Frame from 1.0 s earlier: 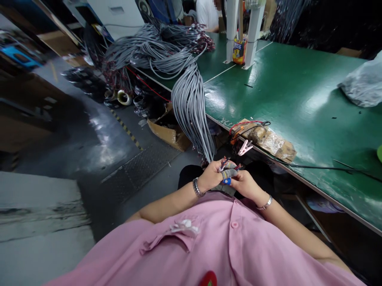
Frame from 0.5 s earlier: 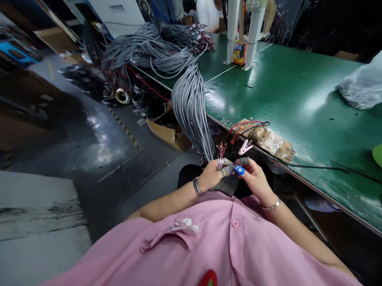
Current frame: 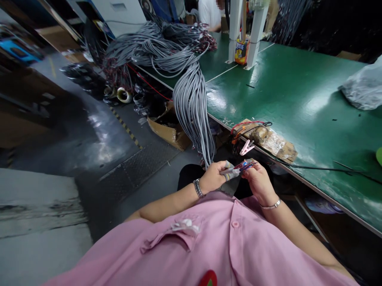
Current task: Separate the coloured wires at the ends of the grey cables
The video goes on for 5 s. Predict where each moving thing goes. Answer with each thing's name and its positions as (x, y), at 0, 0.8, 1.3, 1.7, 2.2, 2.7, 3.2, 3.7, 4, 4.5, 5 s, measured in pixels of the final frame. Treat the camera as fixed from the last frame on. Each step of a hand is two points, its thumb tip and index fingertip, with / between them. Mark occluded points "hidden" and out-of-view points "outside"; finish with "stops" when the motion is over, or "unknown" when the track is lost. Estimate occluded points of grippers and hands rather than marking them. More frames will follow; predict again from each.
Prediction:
bunch of grey cables with coloured wire ends: (229, 170) (224, 164) (217, 162) (217, 162) (215, 162) (216, 162) (215, 161) (214, 161) (214, 161) (211, 160) (214, 159)
left hand: (239, 176)/(236, 173) (238, 170)/(233, 173) (234, 164)/(230, 168) (235, 166)/(231, 171) (233, 164)/(230, 169) (234, 167)/(232, 171) (233, 164)/(231, 169) (231, 165)/(229, 168) (231, 164)/(229, 167) (229, 162)/(228, 167) (234, 165)/(230, 169)
right hand: (243, 165)/(244, 167) (241, 163)/(243, 166) (241, 162)/(240, 165) (235, 162)/(235, 164) (237, 163)/(237, 164) (235, 162)/(235, 165) (236, 163)/(236, 164) (235, 166)/(234, 163) (236, 164)/(237, 166) (232, 171)/(235, 175) (256, 149)/(244, 153)

